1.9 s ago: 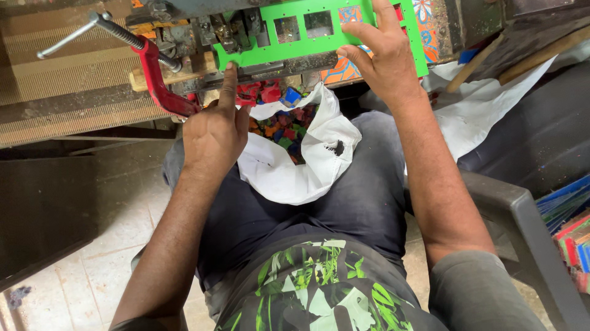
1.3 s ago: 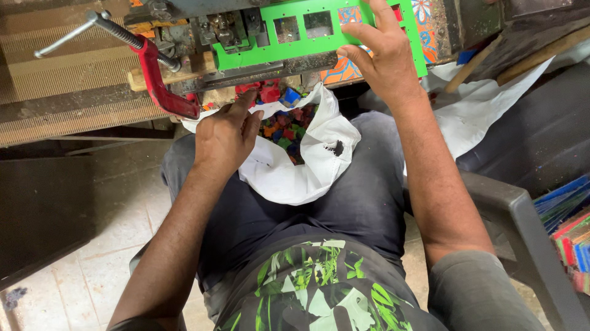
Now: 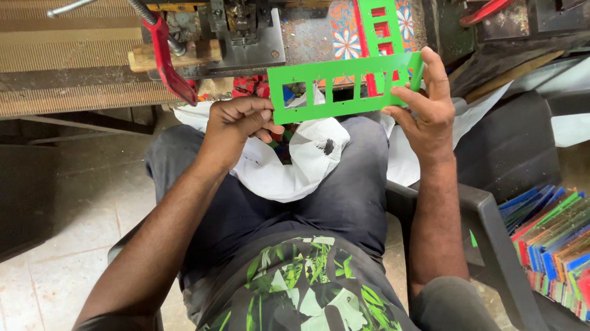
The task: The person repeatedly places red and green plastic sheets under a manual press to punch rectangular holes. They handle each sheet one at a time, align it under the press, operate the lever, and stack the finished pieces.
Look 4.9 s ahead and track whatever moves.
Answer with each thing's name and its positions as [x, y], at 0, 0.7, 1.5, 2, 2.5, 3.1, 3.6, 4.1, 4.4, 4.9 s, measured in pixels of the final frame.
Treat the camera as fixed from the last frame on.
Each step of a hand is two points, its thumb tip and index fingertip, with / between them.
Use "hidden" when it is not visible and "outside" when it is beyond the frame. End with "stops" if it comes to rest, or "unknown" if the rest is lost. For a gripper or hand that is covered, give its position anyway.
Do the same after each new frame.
green plastic sheet with rectangular holes: [345, 87] [341, 89] [361, 92] outside outside [578, 209] hidden hidden hidden hidden
green plastic sheet with rectangular holes: [381, 28] [381, 28] [381, 28] [381, 28] [381, 28] [383, 14] [382, 18] [352, 25] [353, 27] [349, 32]
left hand: [265, 113]/[273, 104] [262, 110]/[270, 105] [249, 116]/[263, 107] [243, 131]/[249, 127] [245, 129]/[249, 124] [269, 132]/[272, 124] [271, 106]/[271, 78] [273, 82]/[277, 38] [273, 91]/[277, 45] [270, 88]/[274, 42]
right hand: [378, 111]/[392, 89] [375, 110]/[388, 91] [394, 132]/[411, 115] outside outside [365, 67]/[393, 41] [403, 66]/[416, 22] [370, 64]/[386, 20] [384, 65]/[399, 36] [381, 65]/[392, 51]

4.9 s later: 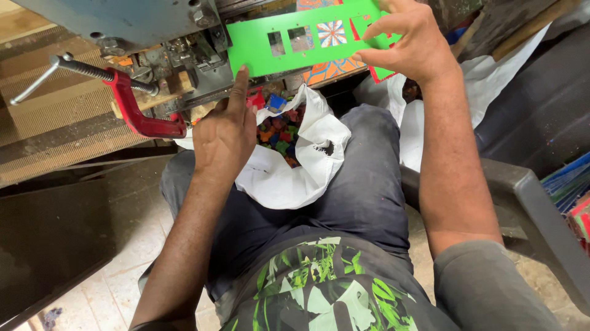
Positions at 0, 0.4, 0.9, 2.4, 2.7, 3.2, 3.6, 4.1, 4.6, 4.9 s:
green plastic sheet with rectangular holes: [313, 37] [307, 27] [308, 27] [305, 42] [305, 42] [305, 43] [293, 47] [270, 52] stops
left hand: [249, 111]/[238, 68] [245, 105]/[235, 63] [247, 112]/[234, 67] [245, 111]/[238, 71] [245, 111]/[238, 72] [245, 111]/[238, 72] [240, 112]/[224, 74] [228, 114]/[204, 80] stops
right hand: [365, 57]/[373, 40] [361, 39]/[370, 17] [355, 44]/[371, 24] [378, 41]/[393, 46] [380, 41]/[396, 45] [379, 39]/[393, 40] [356, 41]/[375, 44] [330, 49]/[350, 50] stops

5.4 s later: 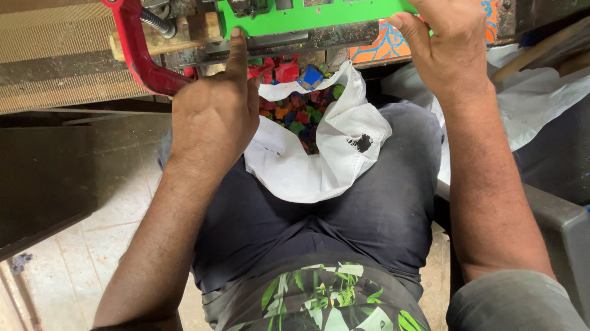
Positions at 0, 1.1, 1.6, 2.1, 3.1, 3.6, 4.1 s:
green plastic sheet with rectangular holes: [324, 11] outside outside outside outside hidden hidden
green plastic sheet with rectangular holes: [450, 44] [450, 44] [450, 44] [450, 44] [434, 1] [465, 13] [366, 20]
left hand: [254, 81]/[232, 34] [271, 93]/[267, 59] unknown
right hand: [397, 23]/outside [477, 29]/[487, 5] outside outside [422, 57]/[450, 18] [463, 33]/[482, 18] [439, 46]/[455, 34]

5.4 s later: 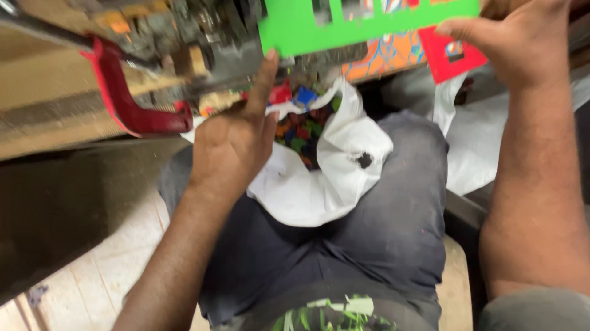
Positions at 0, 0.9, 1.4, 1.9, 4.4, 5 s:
green plastic sheet with rectangular holes: [369, 17] [361, 29] [356, 29] [313, 34] [310, 14] [437, 48]
left hand: [273, 116]/[267, 55] [272, 116]/[268, 57] [266, 112]/[265, 57] [246, 114]/[214, 64] [269, 189]/[258, 165] [275, 178]/[272, 165]
right hand: [453, 25]/[476, 26] [458, 23]/[481, 27] [449, 22]/[474, 25] [393, 36]/[428, 50] [377, 28]/[371, 7] [505, 59]/[521, 36]

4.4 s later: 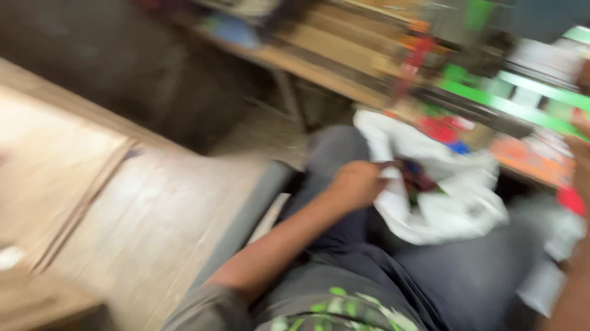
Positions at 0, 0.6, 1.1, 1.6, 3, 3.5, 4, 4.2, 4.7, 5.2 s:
green plastic sheet with rectangular holes: [516, 97] outside outside outside hidden hidden hidden hidden hidden hidden
red plastic sheet with rectangular holes: [570, 200] [570, 200] [570, 200] [570, 200] outside [565, 118] [541, 110] [534, 109] [539, 107] [533, 106]
left hand: [389, 181]/[393, 163] [396, 179]/[399, 172] [441, 176]/[441, 159] [440, 191]/[440, 177] [440, 179]/[447, 163] [474, 146]/[496, 113] [456, 138]/[469, 97] [449, 136]/[458, 92] [432, 137]/[457, 93] [437, 138]/[460, 92]
right hand: [551, 138]/[556, 122] outside outside unknown

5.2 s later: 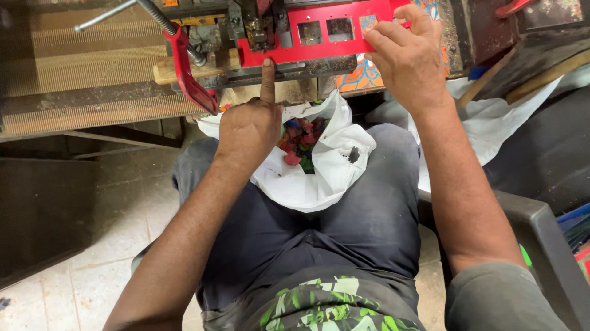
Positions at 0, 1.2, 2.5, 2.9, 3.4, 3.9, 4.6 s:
red plastic sheet with rectangular holes: [330, 32] [329, 31] outside outside outside hidden hidden
red plastic sheet with rectangular holes: [421, 73] [421, 73] [421, 73] [421, 73] [412, 42] [425, 39] [352, 29]
left hand: [277, 109]/[261, 59] [279, 103]/[265, 56] [248, 129]/[247, 111] [239, 144]/[239, 124] [250, 151]/[250, 134] [273, 135]/[276, 112] [295, 101]/[294, 48]
right hand: [374, 59]/[372, 38] [380, 52]/[373, 37] outside outside [397, 94]/[436, 55] [434, 92]/[442, 52] [404, 46]/[409, 30]

